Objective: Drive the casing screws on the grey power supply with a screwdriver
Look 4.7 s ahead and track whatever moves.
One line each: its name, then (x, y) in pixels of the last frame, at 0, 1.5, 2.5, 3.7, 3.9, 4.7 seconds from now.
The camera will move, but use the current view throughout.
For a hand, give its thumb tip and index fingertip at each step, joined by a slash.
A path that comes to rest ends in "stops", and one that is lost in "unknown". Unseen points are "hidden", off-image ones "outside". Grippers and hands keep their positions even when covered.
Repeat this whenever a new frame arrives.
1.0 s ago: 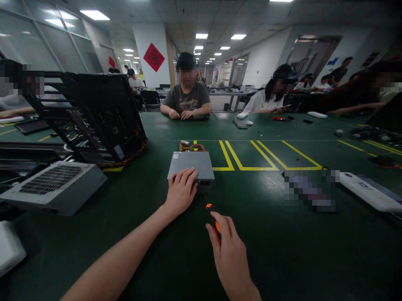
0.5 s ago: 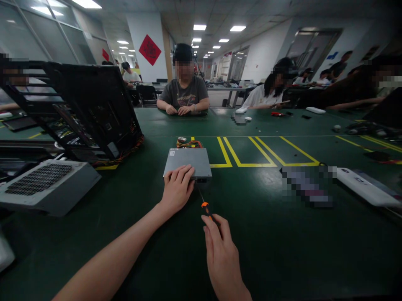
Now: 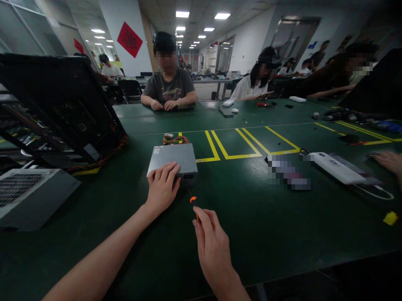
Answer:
orange and black screwdriver: (195, 205) (187, 210) (188, 209) (182, 210) stops
right hand: (197, 223)/(193, 209) (185, 231)/(184, 217) (187, 227)/(190, 209) (180, 212)/(180, 214) (179, 211)/(177, 215) (182, 206)/(175, 212)

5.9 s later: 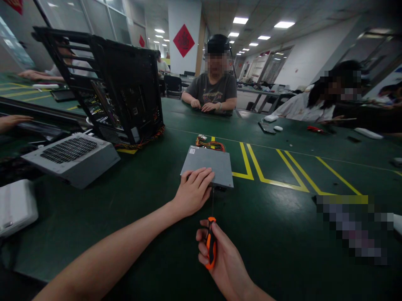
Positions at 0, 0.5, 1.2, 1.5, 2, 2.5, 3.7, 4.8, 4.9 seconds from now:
right hand: (213, 221)/(204, 223) (214, 220)/(201, 223) (211, 224)/(207, 226) (214, 223)/(209, 224) (216, 223)/(212, 224) (216, 223)/(210, 225) (213, 223)/(206, 224) (214, 223)/(201, 222) (214, 224)/(202, 223)

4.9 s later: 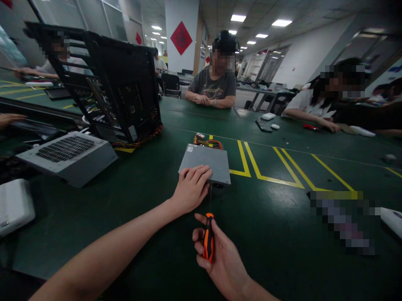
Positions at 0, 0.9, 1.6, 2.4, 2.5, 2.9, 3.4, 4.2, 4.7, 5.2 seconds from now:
right hand: (211, 219)/(199, 219) (201, 231)/(199, 230) (200, 231)/(197, 229) (204, 227)/(194, 225) (204, 226)/(194, 224) (204, 227)/(196, 227) (204, 230)/(196, 227) unknown

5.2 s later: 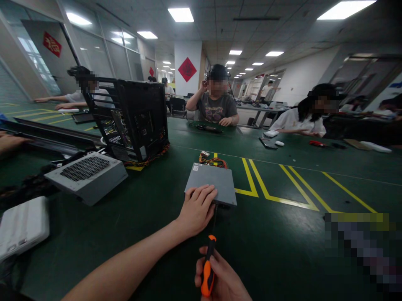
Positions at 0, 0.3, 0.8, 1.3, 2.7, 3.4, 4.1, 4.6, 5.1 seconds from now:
orange and black screwdriver: (211, 246) (209, 244) (210, 245) (210, 245) (214, 246) (227, 248) (229, 242) (231, 245) (230, 247)
right hand: (210, 252)/(201, 250) (208, 257)/(199, 250) (209, 258)/(202, 251) (212, 254)/(202, 253) (213, 252)/(207, 251) (227, 287)/(222, 260) (227, 278)/(219, 259) (231, 276)/(226, 254) (231, 278)/(229, 253)

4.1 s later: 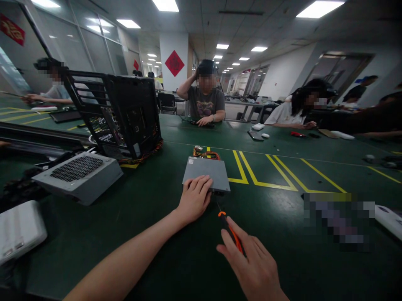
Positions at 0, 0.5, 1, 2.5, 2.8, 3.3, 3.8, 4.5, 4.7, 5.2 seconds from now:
orange and black screwdriver: (225, 220) (227, 222) (226, 225) (223, 227) (220, 228) (216, 228) stops
right hand: (224, 248)/(218, 234) (228, 247)/(223, 230) (228, 249)/(225, 229) (224, 249)/(220, 229) (226, 242)/(224, 231) (217, 233)/(213, 231) (216, 235)/(211, 235) (222, 233)/(213, 232) stops

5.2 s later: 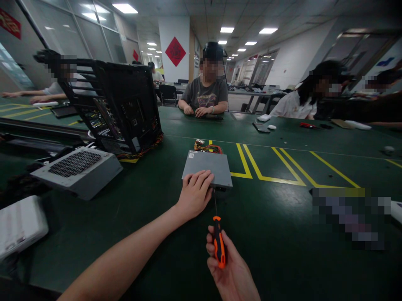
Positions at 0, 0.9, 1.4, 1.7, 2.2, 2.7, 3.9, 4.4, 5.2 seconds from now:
orange and black screwdriver: (217, 226) (216, 225) (213, 224) (215, 225) (212, 224) (210, 223) (212, 224) (226, 222) (220, 222)
right hand: (220, 231)/(211, 228) (218, 233)/(211, 230) (217, 233)/(206, 228) (215, 235)/(210, 231) (215, 234)/(205, 228) (212, 239)/(204, 231) (213, 239)/(209, 231) (227, 251)/(226, 223) (221, 265)/(206, 248)

